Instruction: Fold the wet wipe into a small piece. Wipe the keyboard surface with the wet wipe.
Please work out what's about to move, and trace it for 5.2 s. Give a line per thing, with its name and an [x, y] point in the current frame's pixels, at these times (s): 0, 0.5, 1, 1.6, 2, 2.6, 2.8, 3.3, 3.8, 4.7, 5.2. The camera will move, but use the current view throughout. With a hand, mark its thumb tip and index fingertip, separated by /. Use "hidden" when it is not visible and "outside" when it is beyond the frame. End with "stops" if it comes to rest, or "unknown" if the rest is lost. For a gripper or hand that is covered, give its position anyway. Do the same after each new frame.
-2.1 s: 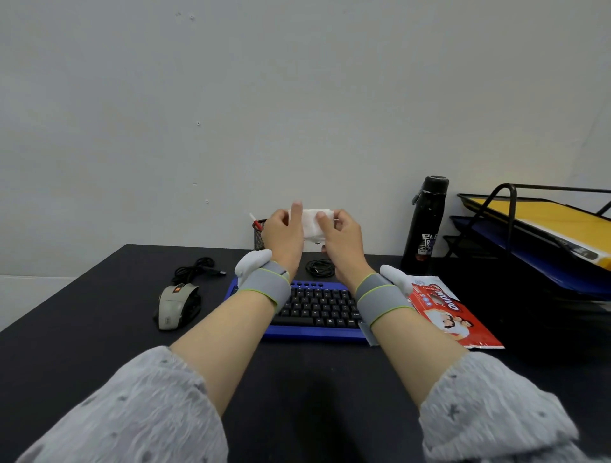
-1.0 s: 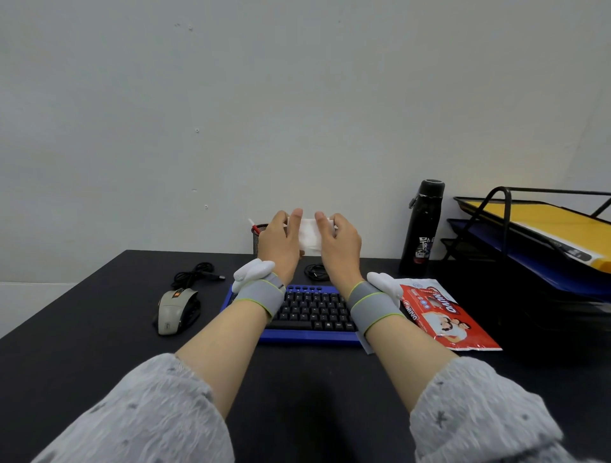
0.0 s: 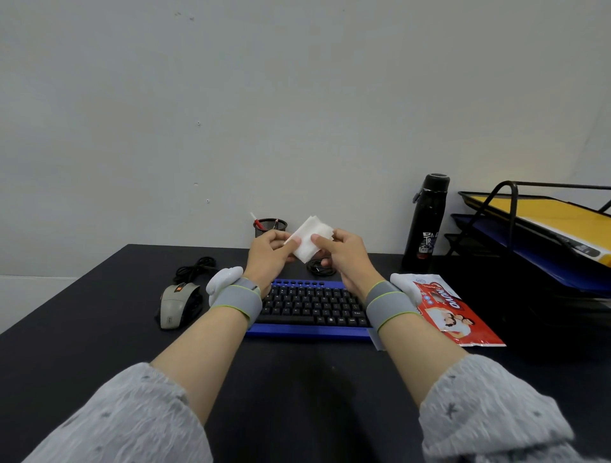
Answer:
white wet wipe: [309, 238] [309, 251] [303, 263] [297, 267] [294, 267] [291, 262] [296, 264] [320, 287] [369, 288] [380, 283] [372, 288]
left hand: [297, 239]/[295, 238] [297, 245]/[295, 252] [295, 254]/[296, 262] [289, 255]/[294, 261] [291, 251]/[296, 262] [286, 250]/[287, 253] [291, 253]/[292, 254] [314, 276]/[316, 277] [354, 306]/[347, 295] [344, 309]/[333, 290] [345, 310]/[335, 292]
right hand: [312, 239]/[313, 237] [313, 252]/[310, 247] [309, 262]/[311, 248] [303, 272]/[302, 258] [292, 281]/[297, 258] [294, 284]/[299, 259] [308, 268]/[309, 257] [323, 284]/[323, 286] [374, 288]/[367, 283] [384, 279]/[385, 270] [369, 289]/[370, 279]

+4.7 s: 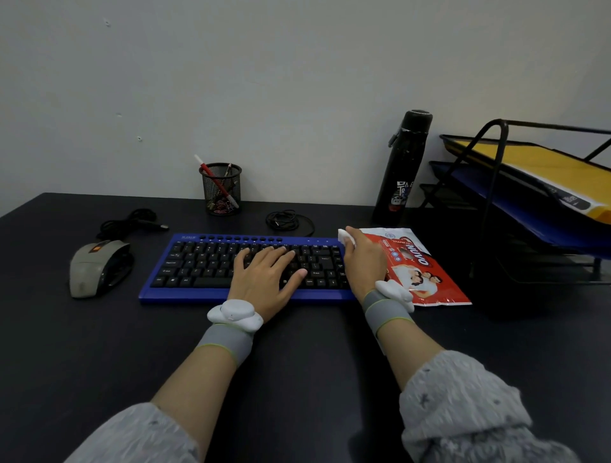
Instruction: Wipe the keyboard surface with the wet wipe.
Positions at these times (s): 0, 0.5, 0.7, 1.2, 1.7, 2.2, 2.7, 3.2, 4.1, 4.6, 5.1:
white wet wipe: [345, 238] [336, 243] [334, 244] [327, 242] [318, 240] [303, 241] [292, 241] [350, 223] [331, 244] [333, 254] [335, 263]
right hand: [350, 234]/[352, 222] [333, 245]/[335, 234] [330, 249]/[332, 234] [330, 243]/[329, 236] [326, 236]/[321, 239] [311, 240]/[305, 236] [301, 240]/[290, 237] [360, 220]/[350, 218] [337, 246]/[328, 239] [340, 258]/[330, 248] [343, 269]/[333, 257]

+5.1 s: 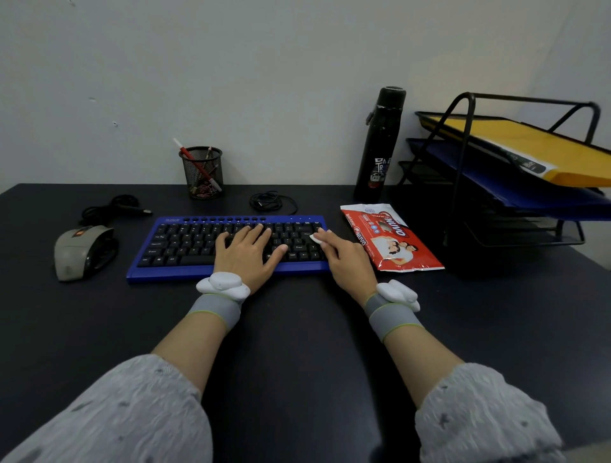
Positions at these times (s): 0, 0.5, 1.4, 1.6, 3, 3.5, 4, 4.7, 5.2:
white wet wipe: [316, 238] [329, 241] [313, 244] [312, 245] [314, 252] [304, 254] [318, 238] [303, 238] [302, 235]
left hand: [280, 246]/[266, 226] [281, 246]/[265, 226] [280, 245]/[266, 226] [279, 245]/[265, 227] [279, 246]/[265, 226] [279, 246]/[266, 227] [279, 246]/[266, 227] [266, 247]/[258, 227] [266, 247]/[258, 227]
right hand: [324, 243]/[314, 233] [337, 242]/[330, 230] [315, 250]/[312, 234] [317, 250]/[311, 237] [317, 257]/[315, 243] [312, 263]/[307, 248] [322, 243]/[318, 230] [309, 242]/[303, 235] [308, 237]/[304, 231]

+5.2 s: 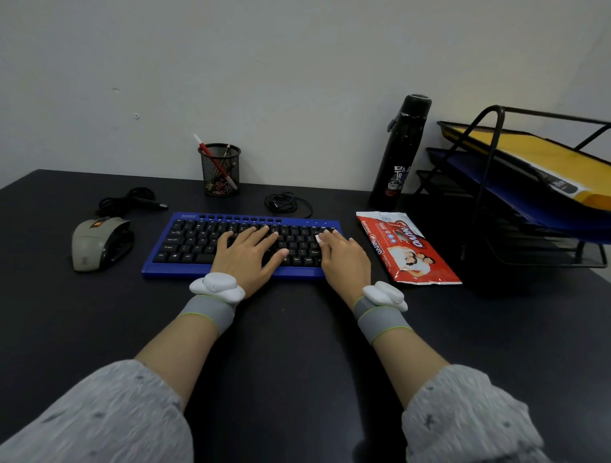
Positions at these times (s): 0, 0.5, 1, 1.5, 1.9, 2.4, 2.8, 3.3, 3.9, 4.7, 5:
white wet wipe: [319, 239] [327, 232] [317, 230] [314, 231] [321, 226] [308, 221] [301, 224] [276, 227] [294, 233] [277, 240] [279, 244]
left hand: [282, 249]/[275, 228] [282, 248]/[274, 227] [282, 248]/[275, 227] [282, 248]/[275, 227] [282, 248]/[275, 227] [260, 249]/[258, 226] stops
right hand: [325, 241]/[321, 234] [333, 236]/[328, 227] [320, 231]/[318, 229] [320, 233]/[318, 230] [329, 226]/[324, 219] [313, 219]/[313, 213] [307, 223]/[305, 223] [280, 228]/[277, 222] [302, 238]/[298, 229] [284, 243]/[277, 233] [289, 248]/[280, 236]

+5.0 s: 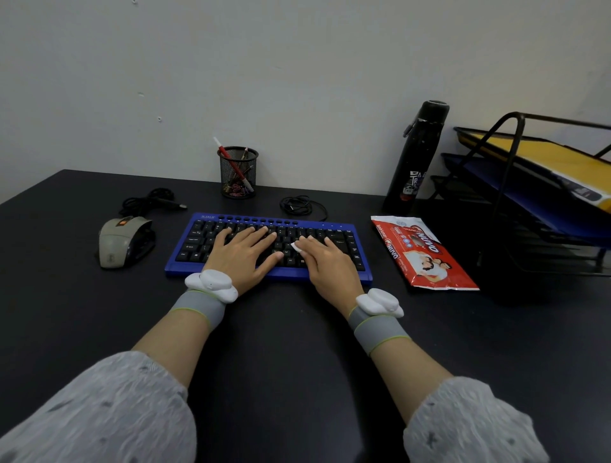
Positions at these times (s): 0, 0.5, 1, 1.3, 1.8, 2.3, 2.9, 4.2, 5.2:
white wet wipe: [296, 246] [319, 230] [304, 246] [300, 254] [298, 259] [317, 216] [312, 224] [350, 238] [356, 257]
left hand: [278, 251]/[274, 227] [278, 252]/[274, 228] [278, 251]/[274, 228] [278, 252]/[275, 227] [275, 251]/[273, 228] [272, 247]/[267, 224] [273, 247]/[266, 226] [284, 257]/[279, 230] [293, 265]/[276, 235]
right hand: [306, 251]/[297, 239] [326, 239]/[321, 226] [312, 249]/[303, 241] [309, 256]/[300, 246] [308, 261]/[299, 251] [325, 215]/[318, 213] [319, 220]/[314, 220] [357, 242]/[354, 236] [355, 269]/[358, 253]

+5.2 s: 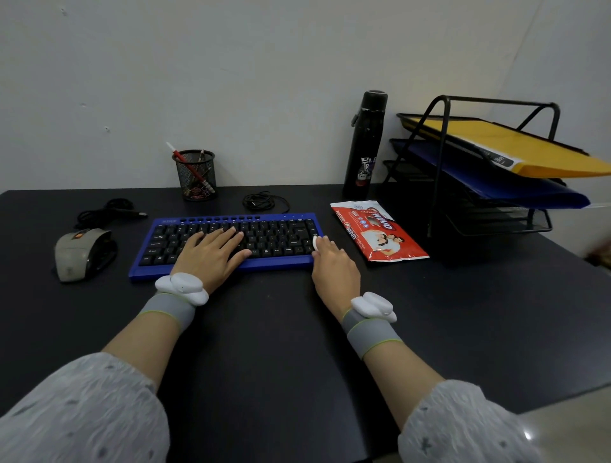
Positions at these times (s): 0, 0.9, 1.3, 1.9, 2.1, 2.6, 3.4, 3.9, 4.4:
white wet wipe: [316, 242] [315, 251] [295, 252] [252, 256] [252, 258] [252, 258] [256, 233] [248, 240] [248, 246]
left hand: [255, 254]/[239, 230] [244, 250]/[240, 227] [247, 250]/[240, 228] [229, 242]/[222, 221] [229, 242]/[221, 221] [228, 243]/[223, 224] [223, 244]/[219, 223] stops
right hand: [316, 252]/[318, 238] [307, 254]/[314, 242] [290, 260]/[295, 250] [249, 263]/[250, 252] [247, 268]/[251, 253] [249, 258]/[250, 249] [256, 230]/[258, 229] [246, 237]/[247, 233] [247, 246]/[246, 242]

